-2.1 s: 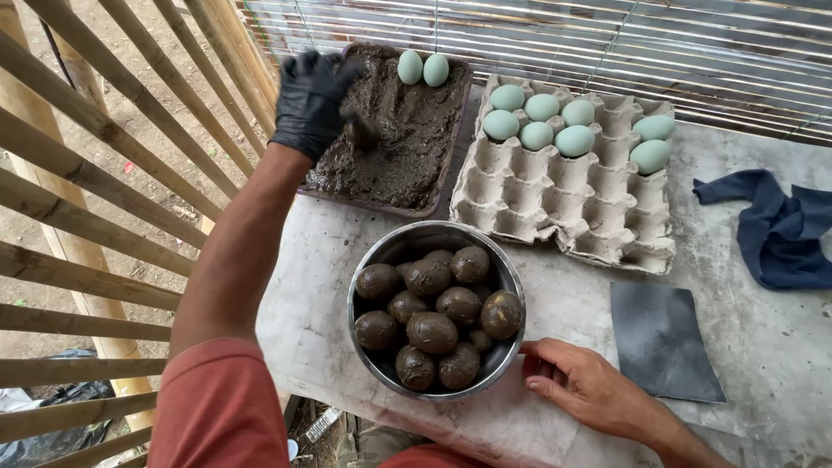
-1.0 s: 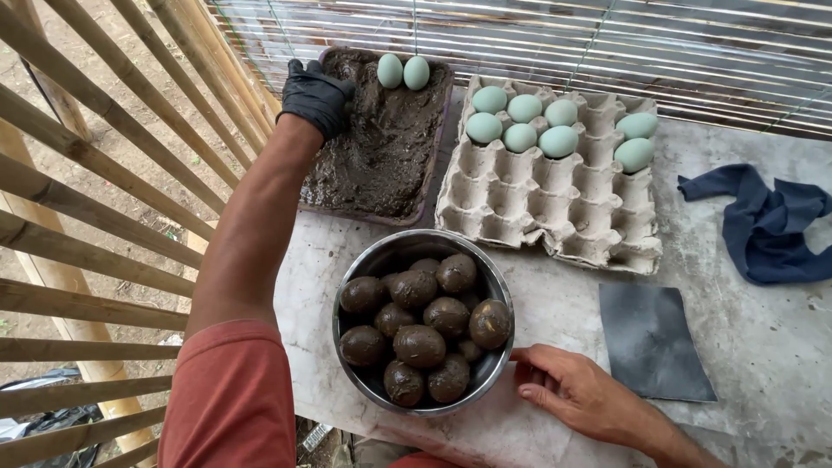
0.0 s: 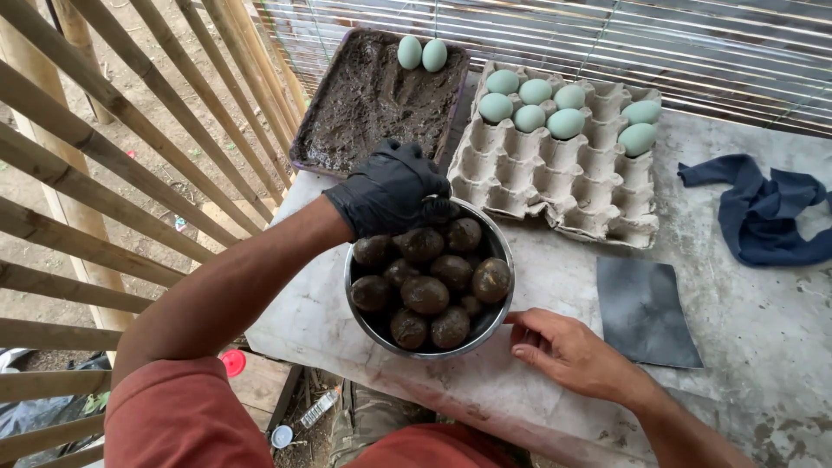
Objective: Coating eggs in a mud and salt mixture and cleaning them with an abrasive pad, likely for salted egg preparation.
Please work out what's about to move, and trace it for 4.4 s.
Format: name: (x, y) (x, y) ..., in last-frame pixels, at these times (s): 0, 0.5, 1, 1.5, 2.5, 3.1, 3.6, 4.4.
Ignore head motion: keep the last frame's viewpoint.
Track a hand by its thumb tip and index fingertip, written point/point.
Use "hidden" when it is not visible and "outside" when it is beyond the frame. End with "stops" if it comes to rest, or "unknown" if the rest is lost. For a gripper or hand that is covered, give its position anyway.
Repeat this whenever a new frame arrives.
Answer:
mud-coated egg: (434, 207) (413, 218) stops
duck egg: (410, 52) (410, 53) (399, 81) hidden hidden (383, 120) (403, 117) (406, 115)
left hand: (451, 209)/(446, 199) (408, 47)/(409, 35) (395, 70)/(421, 49) (415, 112)/(394, 96) (371, 71)/(369, 33) (408, 60)/(376, 114) (413, 109)/(398, 131) (423, 87)/(406, 117)

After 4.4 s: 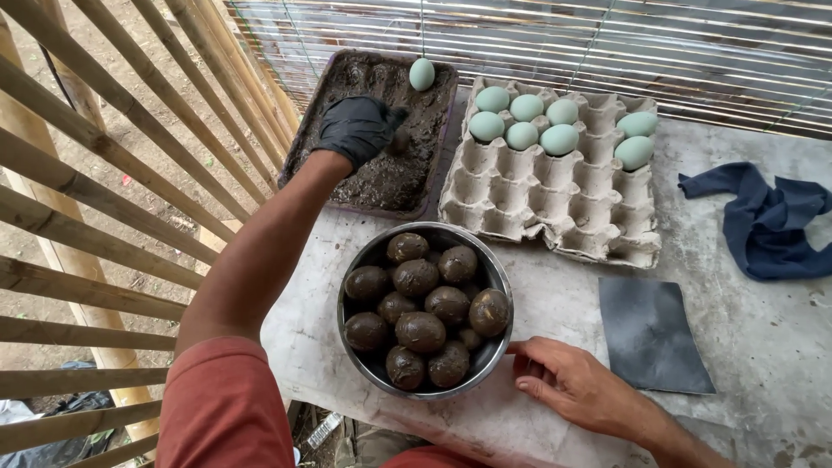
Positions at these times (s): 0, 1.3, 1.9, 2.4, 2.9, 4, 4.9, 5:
duck egg: (398, 140) (387, 144) (378, 148) (433, 271) (483, 316) (467, 324) stops
duck egg: (421, 74) (421, 74) (421, 74) (421, 74) (421, 74) (425, 74) (392, 124) (388, 130)
left hand: (413, 111)/(398, 141) (397, 146)/(371, 145) (385, 138)/(372, 149) (444, 304)/(439, 260) (494, 343)/(482, 299) (418, 72)/(437, 43) (396, 103)/(392, 107) (391, 110)/(392, 111)
right hand: (518, 382)/(498, 352) (520, 383)/(499, 353) (520, 382)/(502, 353) (512, 386)/(511, 371) (513, 387)/(509, 366) (519, 377)/(505, 352) stops

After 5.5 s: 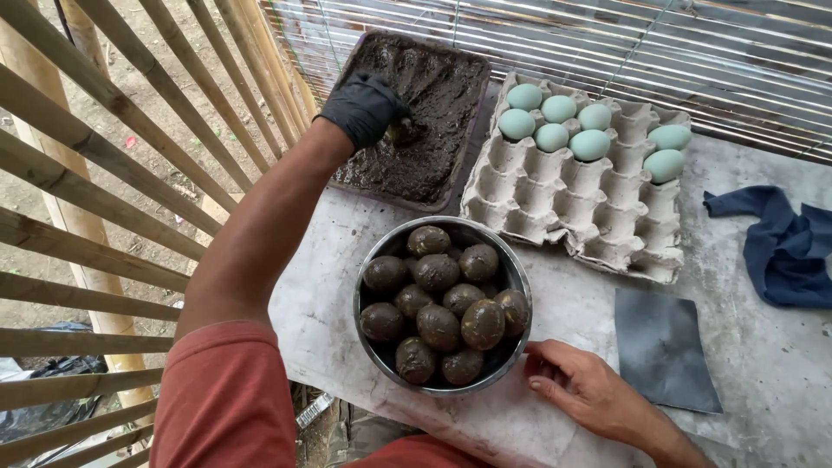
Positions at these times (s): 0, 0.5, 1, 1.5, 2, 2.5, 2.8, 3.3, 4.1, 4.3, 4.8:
duck egg: (399, 130) (395, 148) (391, 167) (402, 152) (413, 138) (394, 120) (388, 107) (392, 112) (398, 123) (389, 129) (367, 137)
left hand: (398, 119)/(406, 121) (384, 127)/(391, 140) (385, 145)/(367, 159) (420, 175)/(414, 143) (417, 139)/(426, 86) (400, 117)/(398, 84) (402, 95)/(387, 88) (396, 106)/(378, 98) (406, 118)/(413, 111) (389, 130)/(397, 107) (388, 137)/(384, 138)

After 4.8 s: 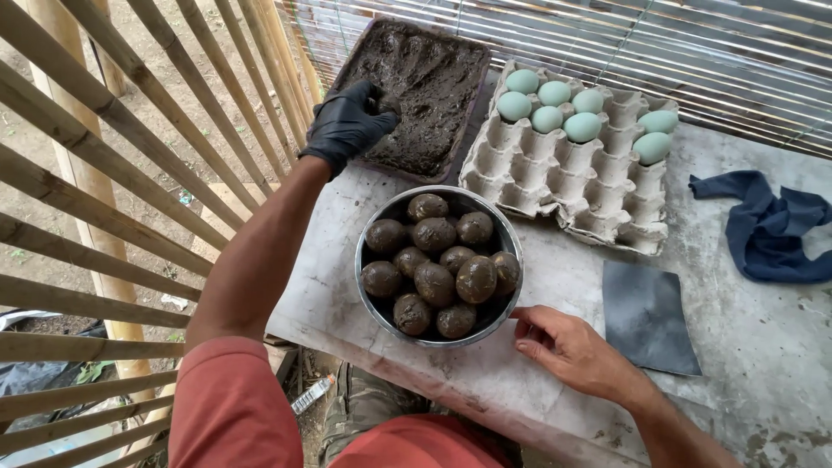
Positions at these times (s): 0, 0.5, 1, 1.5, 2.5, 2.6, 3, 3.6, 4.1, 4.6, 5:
duck egg: (372, 107) (399, 99) (398, 98) (397, 98) (397, 96) (397, 96) (393, 99) (396, 93) (400, 82) (408, 81) (416, 80)
left hand: (392, 107)/(388, 108) (409, 89)/(396, 66) (399, 93)/(393, 84) (393, 99)/(398, 76) (383, 74)/(384, 52) (383, 80)/(385, 53) (386, 95)/(386, 74) (394, 101)/(392, 74) (403, 77)/(388, 49) (394, 61)/(393, 46) (412, 38)/(404, 40)
right hand: (519, 343)/(503, 319) (519, 345)/(505, 317) (519, 343)/(504, 316) (518, 341)/(506, 316) (544, 279)/(535, 299) (550, 279)/(532, 283) (524, 324)/(532, 325) stops

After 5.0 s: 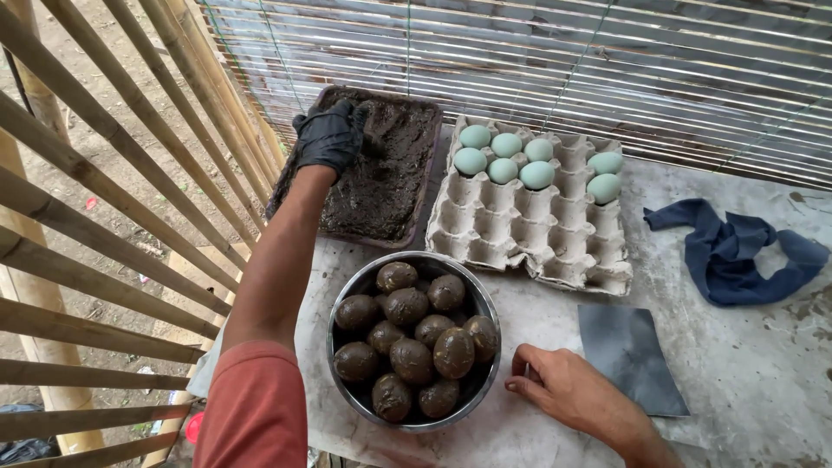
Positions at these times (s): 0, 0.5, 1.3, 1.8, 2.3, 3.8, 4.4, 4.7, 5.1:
duck egg: (370, 147) (362, 158) (345, 179) (342, 159) (343, 147) (361, 177) (358, 177) (348, 162) (355, 157)
left hand: (361, 110)/(355, 110) (395, 135)/(359, 165) (353, 120)/(354, 146) (323, 134)/(324, 110) (333, 128)/(320, 100) (338, 106)/(361, 143) (373, 189)/(376, 149) (346, 151)/(354, 110) (353, 102)/(327, 102)

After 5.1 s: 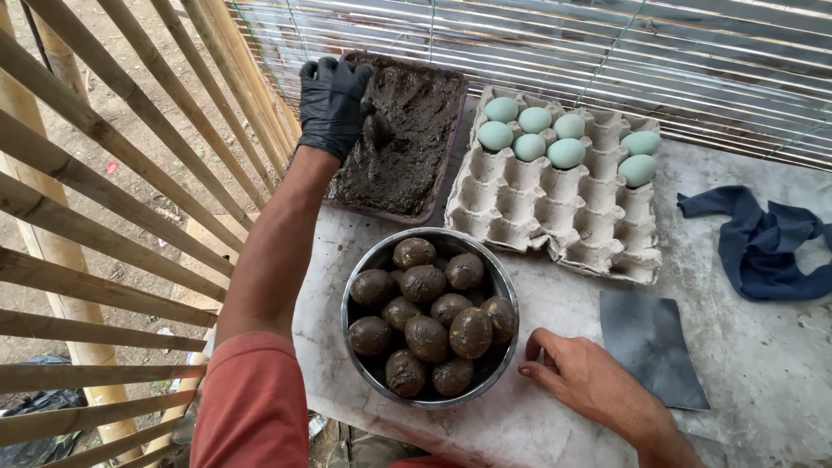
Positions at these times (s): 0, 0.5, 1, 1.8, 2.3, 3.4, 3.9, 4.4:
duck egg: (376, 129) (389, 128) (383, 124) (366, 101) (385, 104) hidden hidden hidden
left hand: (377, 70)/(349, 68) (400, 112)/(393, 97) (398, 117)/(368, 73) (333, 82)/(342, 51) (397, 87)/(389, 61) (400, 132)/(389, 113) (396, 151)/(387, 90) (384, 127)/(378, 81)

